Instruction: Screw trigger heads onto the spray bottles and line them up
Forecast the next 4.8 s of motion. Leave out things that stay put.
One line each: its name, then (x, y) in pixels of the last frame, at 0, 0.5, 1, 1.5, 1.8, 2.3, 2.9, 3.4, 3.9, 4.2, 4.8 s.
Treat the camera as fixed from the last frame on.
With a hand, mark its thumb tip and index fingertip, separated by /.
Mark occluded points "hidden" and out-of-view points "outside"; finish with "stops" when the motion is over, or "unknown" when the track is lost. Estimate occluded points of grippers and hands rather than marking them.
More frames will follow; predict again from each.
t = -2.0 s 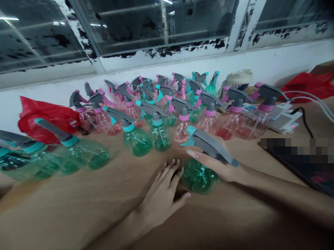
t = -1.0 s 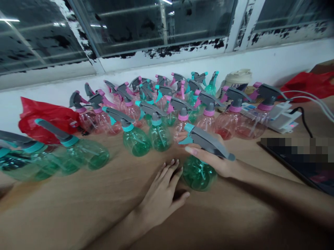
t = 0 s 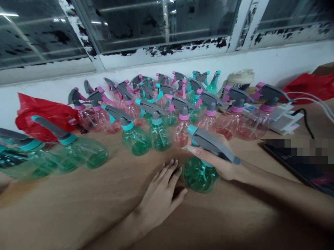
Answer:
green spray bottle with grey and teal trigger: (202, 166) (202, 166) (202, 165) (202, 167) (203, 166) (197, 171) (135, 194) (107, 170) (106, 158) (106, 158) (109, 150)
green spray bottle with grey and teal trigger: (134, 136) (134, 136) (134, 136) (134, 136) (134, 136) (134, 136) (134, 136) (134, 136) (134, 143) (135, 147) (159, 179)
left hand: (185, 190)/(182, 169) (185, 191)/(183, 170) (184, 190)/(183, 171) (184, 189)/(184, 173) (187, 192)/(184, 171) (189, 197)/(181, 166) (147, 209)/(136, 182) (109, 180)/(96, 162) (110, 167)/(95, 152) (108, 167)/(94, 152) (111, 158)/(99, 143)
right hand: (191, 150)/(189, 151) (189, 152)/(182, 142) (191, 152)/(185, 140) (191, 149)/(190, 149) (191, 150)/(187, 143) (189, 162)/(188, 139) (111, 212)/(113, 161) (98, 123)/(117, 108) (117, 123)/(129, 120) (117, 128)/(131, 130) (143, 165)/(162, 164)

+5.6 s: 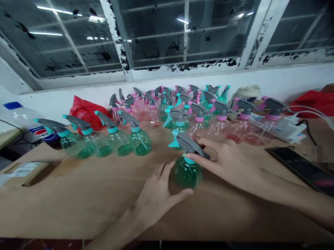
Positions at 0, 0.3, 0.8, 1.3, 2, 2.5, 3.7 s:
green spray bottle with grey and teal trigger: (188, 168) (204, 170) (230, 170) (227, 162) (223, 159) (223, 160) hidden
left hand: (189, 189)/(178, 161) (209, 187)/(196, 161) (236, 190)/(220, 160) (187, 157)/(187, 153) (195, 175)/(195, 162) stops
right hand: (189, 155)/(198, 156) (211, 170)/(211, 149) (228, 147)/(232, 145) (222, 140)/(223, 143) (214, 142)/(208, 136) (216, 142)/(210, 139) unknown

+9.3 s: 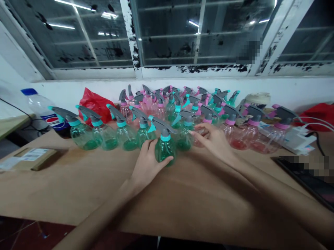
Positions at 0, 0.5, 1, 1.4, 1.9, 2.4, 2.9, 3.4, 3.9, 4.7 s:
green spray bottle with grey and teal trigger: (165, 147) (166, 138) (167, 135) stops
green spray bottle with grey and teal trigger: (185, 134) (185, 134) (190, 139) (204, 149) (220, 163) (227, 166) (226, 156) stops
left hand: (170, 156)/(161, 138) (171, 147)/(160, 134) (171, 142)/(160, 129) (172, 141)/(160, 127) (215, 188)/(200, 152) (229, 188)/(215, 158) (212, 184)/(204, 157) (210, 178)/(204, 158) (209, 176)/(205, 161) (204, 173)/(204, 161)
right hand: (192, 132)/(194, 129) (183, 134)/(190, 123) (185, 140)/(195, 135) (201, 153)/(211, 140) (216, 170)/(219, 154) (221, 155)/(218, 145) (221, 144)/(216, 135) (220, 140)/(221, 138) (220, 139)/(218, 137) (220, 140)/(213, 133)

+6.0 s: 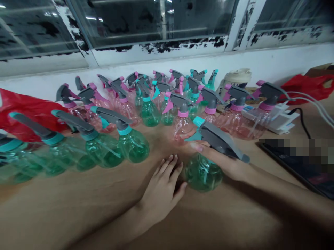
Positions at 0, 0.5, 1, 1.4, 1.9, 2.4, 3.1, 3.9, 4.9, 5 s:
green spray bottle with grey and teal trigger: (205, 165) (213, 181) (213, 179) (206, 174) (195, 169) (196, 168) (197, 170) stops
left hand: (184, 184)/(183, 165) (181, 190)/(179, 170) stops
right hand: (193, 148)/(186, 138) (202, 167)/(193, 152) (204, 160)/(197, 161) (194, 159)/(184, 155) (182, 157)/(177, 145) (179, 154)/(177, 148) (183, 154)/(179, 145) (182, 152)/(182, 151) unknown

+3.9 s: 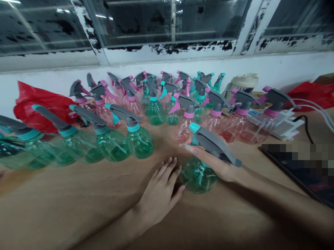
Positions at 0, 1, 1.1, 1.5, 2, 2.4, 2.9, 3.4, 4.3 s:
green spray bottle with grey and teal trigger: (200, 168) (200, 168) (200, 168) (195, 158) (173, 141) (167, 137) (165, 135) stops
left hand: (182, 187)/(182, 168) (182, 186)/(181, 167) (182, 186)/(181, 168) (179, 184)/(177, 167) (174, 185)/(174, 171) (175, 185)/(174, 171) (175, 184)/(175, 171) (175, 183)/(176, 171) (175, 182)/(179, 169)

